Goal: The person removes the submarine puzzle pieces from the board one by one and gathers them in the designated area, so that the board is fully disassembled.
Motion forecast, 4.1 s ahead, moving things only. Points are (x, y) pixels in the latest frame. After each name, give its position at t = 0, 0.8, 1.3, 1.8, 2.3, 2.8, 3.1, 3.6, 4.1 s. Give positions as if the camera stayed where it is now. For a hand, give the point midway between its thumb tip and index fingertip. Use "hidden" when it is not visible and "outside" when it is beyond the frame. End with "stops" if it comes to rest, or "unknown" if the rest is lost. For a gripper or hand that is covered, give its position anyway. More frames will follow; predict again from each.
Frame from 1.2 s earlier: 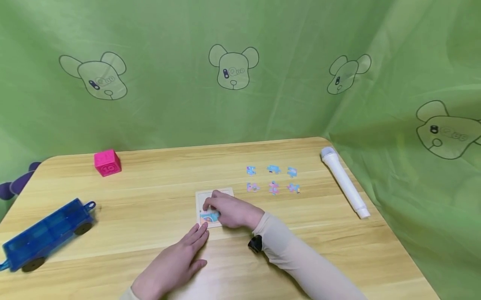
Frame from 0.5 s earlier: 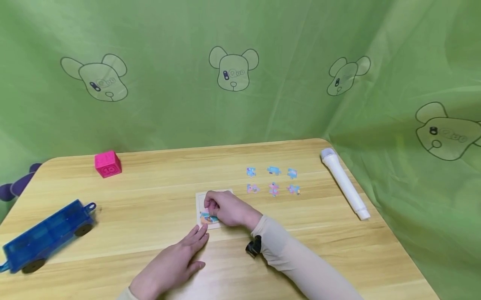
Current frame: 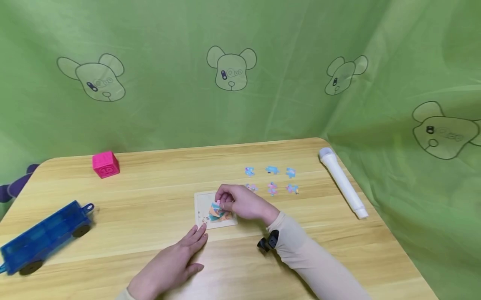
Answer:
blue and orange corner puzzle piece: (215, 211) (255, 209) stops
teal edge puzzle piece: (214, 218) (214, 218) (214, 218) (214, 218) (214, 218) (214, 217) (214, 218) (215, 218) (220, 210)
right hand: (231, 202) (270, 201) (267, 200) (254, 198) (232, 212) (226, 217) (228, 220) (227, 216) (234, 204)

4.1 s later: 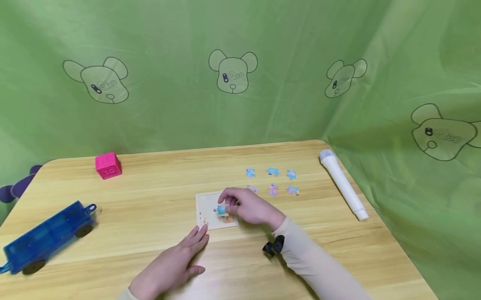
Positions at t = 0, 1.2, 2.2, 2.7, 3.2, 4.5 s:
teal edge puzzle piece: (222, 210) (276, 207) stops
right hand: (235, 205) (288, 202) (283, 198) (253, 211) (238, 217) (241, 210)

